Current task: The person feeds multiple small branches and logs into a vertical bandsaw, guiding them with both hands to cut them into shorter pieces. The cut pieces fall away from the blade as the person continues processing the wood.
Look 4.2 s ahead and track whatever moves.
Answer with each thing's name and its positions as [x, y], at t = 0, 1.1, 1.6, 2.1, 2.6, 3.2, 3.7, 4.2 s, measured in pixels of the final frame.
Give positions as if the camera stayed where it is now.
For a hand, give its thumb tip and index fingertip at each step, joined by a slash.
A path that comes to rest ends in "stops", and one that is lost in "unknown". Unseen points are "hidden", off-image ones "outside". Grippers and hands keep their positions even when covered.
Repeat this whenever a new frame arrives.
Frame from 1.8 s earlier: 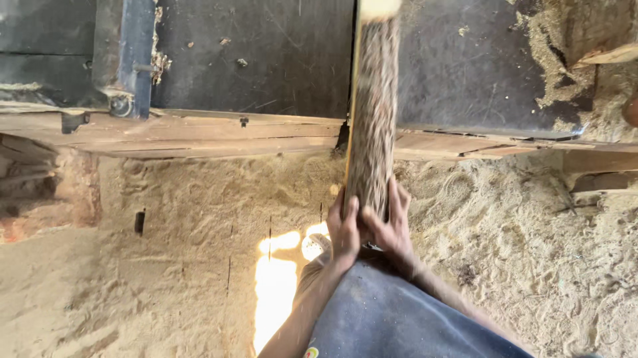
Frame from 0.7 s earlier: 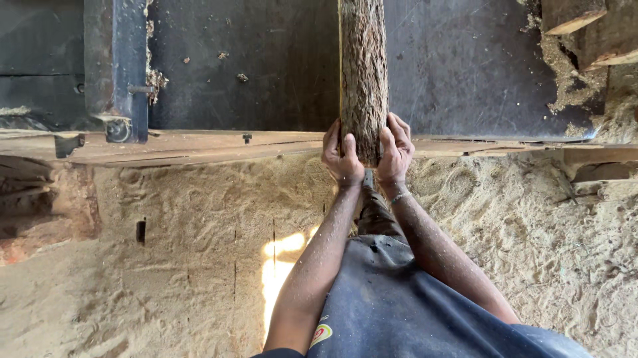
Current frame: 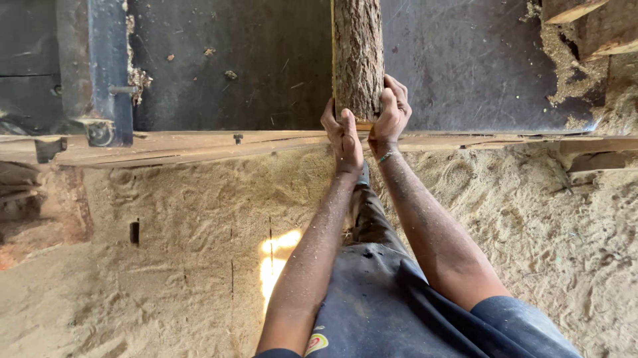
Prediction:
reddish bark-covered wood slab: [357, 50] outside outside hidden hidden hidden hidden hidden
thin pale-barked wood slab: [572, 10] [572, 10] [566, 25] [426, 59] [353, 125] [357, 75] [354, 51] [346, 26]
left hand: [343, 111]/[332, 97] [339, 8]/[340, 12] [342, 82]/[334, 67] [353, 142]/[345, 134] [355, 229]/[338, 206] [367, 144]/[351, 135] [343, 87]/[341, 79] [326, 37]/[318, 33]
right hand: [389, 90]/[387, 76] outside [546, 12]/outside [401, 113]/[432, 107] [363, 260]/[370, 218] [377, 185]/[381, 168] [371, 123]/[371, 106] [368, 68]/[369, 49]

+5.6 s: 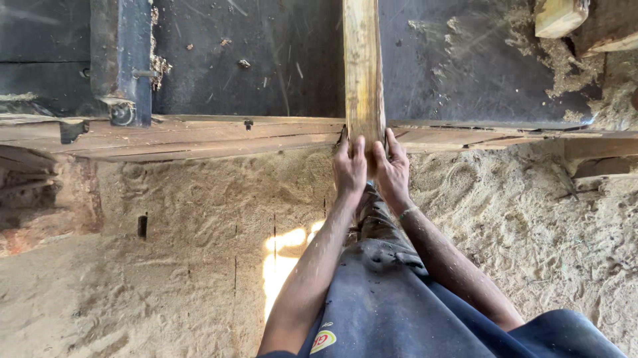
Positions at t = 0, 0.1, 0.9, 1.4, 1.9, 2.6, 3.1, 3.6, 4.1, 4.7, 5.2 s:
yellow sawn plank: [364, 70] [365, 65] [365, 40] [359, 13] outside outside hidden hidden hidden hidden hidden
narrow split log with rough bark: [560, 18] [560, 18] [560, 18] [560, 18] [532, 2] [425, 62] [378, 104] [363, 66] [367, 39] [365, 6] outside
left hand: [358, 140]/[354, 132] [363, 127]/[361, 121] [363, 84]/[348, 82] [341, 35]/[343, 30] [315, 48]/[319, 55] [383, 133]/[367, 123] [358, 180]/[343, 164] [353, 141]/[338, 135] [355, 97]/[347, 90] [345, 35]/[339, 29] [342, 61]/[342, 57]
right hand: [378, 147]/[389, 131] [380, 137]/[390, 123] [386, 89]/[388, 81] [377, 36]/[378, 29] [497, 8]/outside [392, 162]/[408, 130] [370, 184]/[390, 162] [382, 138]/[383, 127] [394, 91]/[388, 83] [389, 30]/[383, 24] [525, 34]/[539, 20]

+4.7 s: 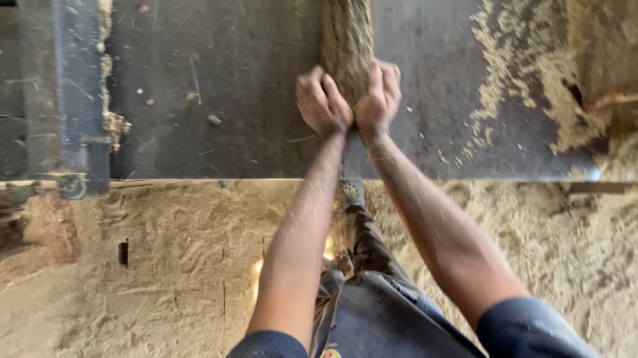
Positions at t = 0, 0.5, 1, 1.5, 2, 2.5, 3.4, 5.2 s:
narrow split log with rough bark: [348, 42] outside hidden hidden hidden hidden hidden hidden
wide weathered knotty log: [604, 52] [604, 52] [604, 63] [467, 82] [367, 176] [366, 134] [359, 76] [341, 23]
left hand: [327, 75]/[320, 66] [325, 105]/[324, 100] [340, 120]/[336, 118] [370, 162]/[353, 147] [353, 304]/[325, 258] [361, 244]/[325, 219] [350, 137]/[320, 120] [326, 56]/[306, 33]
right hand: [376, 68]/[369, 59] [528, 69]/[544, 57] [598, 58]/outside [411, 134]/[483, 124] [365, 316]/[406, 282] [384, 241]/[413, 208] [375, 127]/[408, 101] outside

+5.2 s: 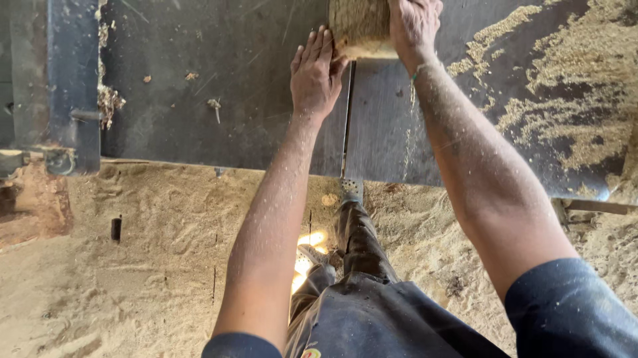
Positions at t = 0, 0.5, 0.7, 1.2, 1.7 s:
wide weathered knotty log: [363, 24] [387, 38] [397, 44] [425, 59] [355, 178]
left hand: [344, 58]/[325, 32] [323, 70]/[317, 47] [321, 69]/[318, 49] [372, 132]/[356, 109] [335, 305]/[330, 262]

